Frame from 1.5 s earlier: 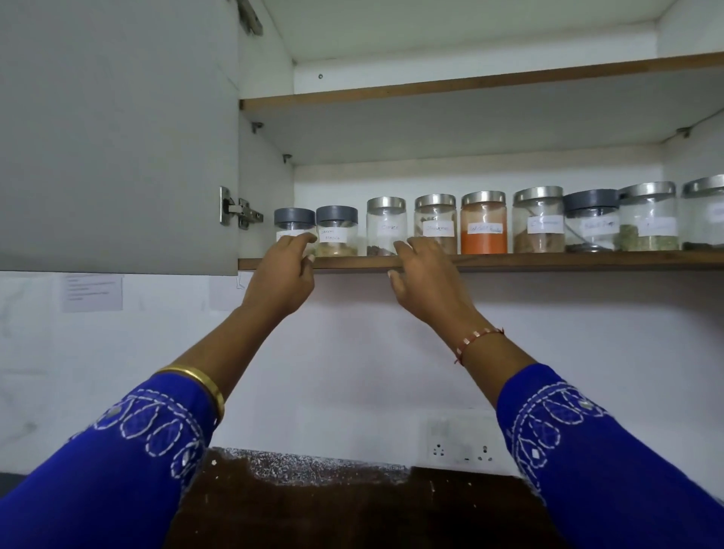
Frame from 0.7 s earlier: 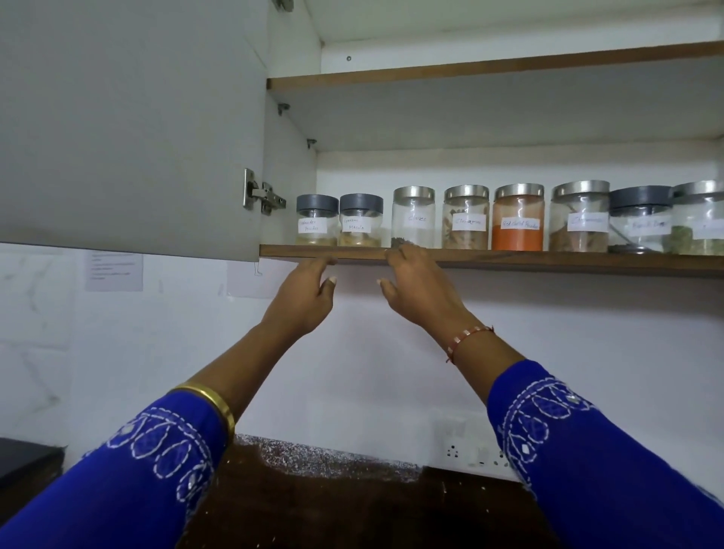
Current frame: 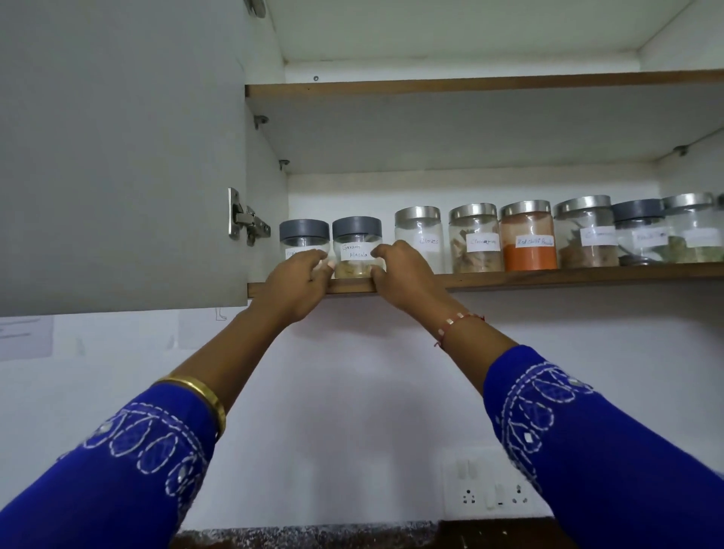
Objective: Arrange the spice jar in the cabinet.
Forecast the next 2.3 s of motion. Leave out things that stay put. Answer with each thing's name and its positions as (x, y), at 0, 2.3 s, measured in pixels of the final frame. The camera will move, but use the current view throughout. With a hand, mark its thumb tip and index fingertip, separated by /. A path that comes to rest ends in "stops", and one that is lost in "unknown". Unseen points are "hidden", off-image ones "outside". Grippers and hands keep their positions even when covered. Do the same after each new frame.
short grey-lidded tan powder jar: (358, 247) (349, 260)
right hand: (377, 264)/(376, 255) (352, 269)/(351, 265)

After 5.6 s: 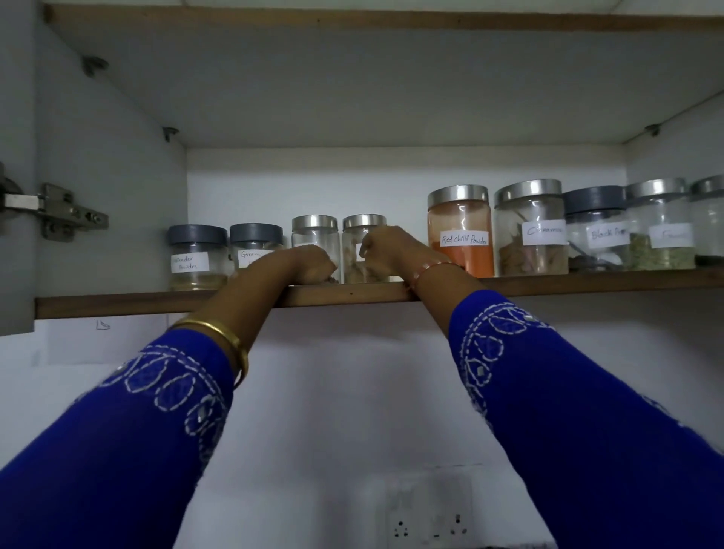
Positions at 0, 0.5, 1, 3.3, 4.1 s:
red chilli powder jar: (459, 232) (459, 232) (459, 232) (432, 245) (428, 246)
steel-lidded cinnamon stick jar: (531, 228) (531, 228) (531, 228) (479, 245) (479, 243)
left hand: (329, 265)/(324, 273) (343, 255)/(346, 258) (453, 286)/(443, 290) (481, 249)/(464, 257) (631, 268)/(604, 256)

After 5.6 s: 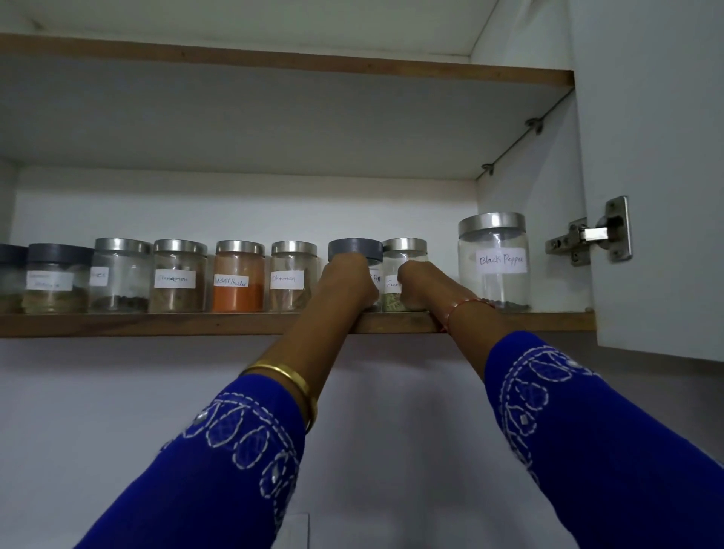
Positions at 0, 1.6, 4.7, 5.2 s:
steel-lidded black pepper jar: (493, 263) (493, 263) (456, 274) (452, 274)
left hand: (364, 286)/(355, 275) (376, 283)/(367, 288) unknown
right hand: (403, 296)/(406, 287) (406, 285)/(396, 277) (483, 295)/(465, 272) unknown

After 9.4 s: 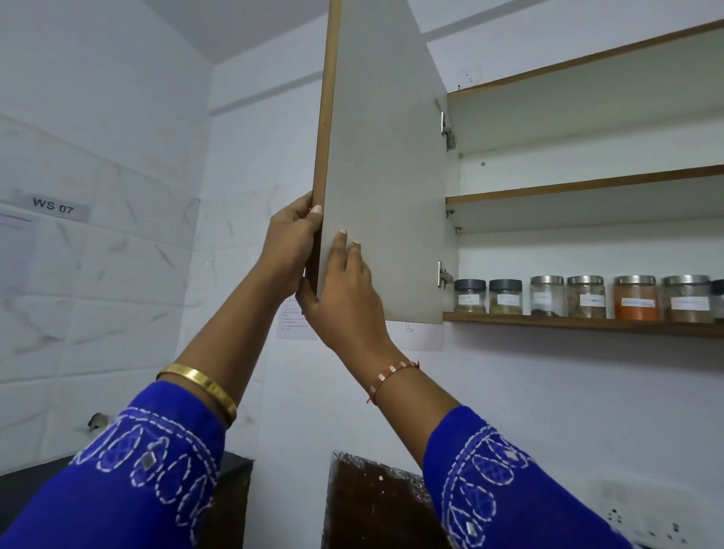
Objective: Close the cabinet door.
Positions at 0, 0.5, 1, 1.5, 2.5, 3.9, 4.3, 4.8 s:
left-hinged wooden cabinet door: (382, 158) (445, 156) (571, 171) (596, 207) (542, 239) hidden hidden hidden
left hand: (315, 205)/(333, 191) (420, 201)/(417, 179) (612, 225)/(598, 198) (669, 299)/(669, 257) (650, 325)/(653, 291) unknown
right hand: (299, 273)/(342, 223) (401, 272)/(435, 219) (616, 288)/(636, 241) outside/(716, 280) (677, 322)/(697, 299) unknown

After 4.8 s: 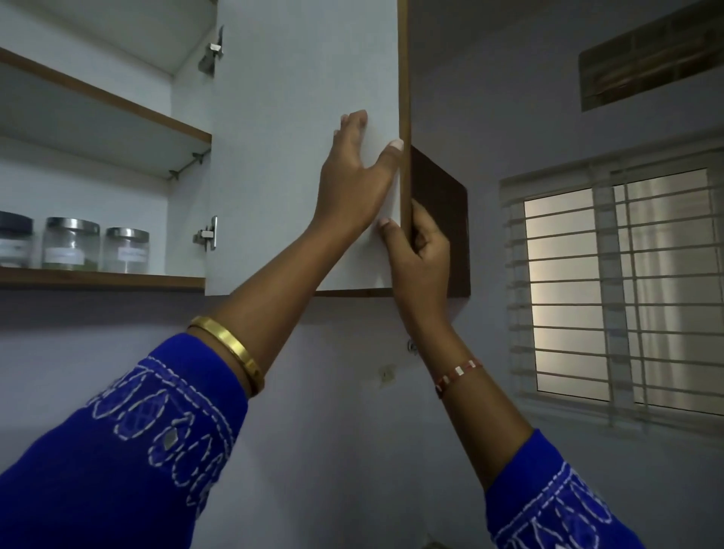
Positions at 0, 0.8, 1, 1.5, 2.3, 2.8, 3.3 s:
right-hinged wooden cabinet door: (308, 141) (56, 51) outside outside outside outside outside
left hand: (394, 135)/(360, 103) outside outside outside outside outside outside
right hand: (386, 219)/(386, 196) outside outside outside outside outside outside

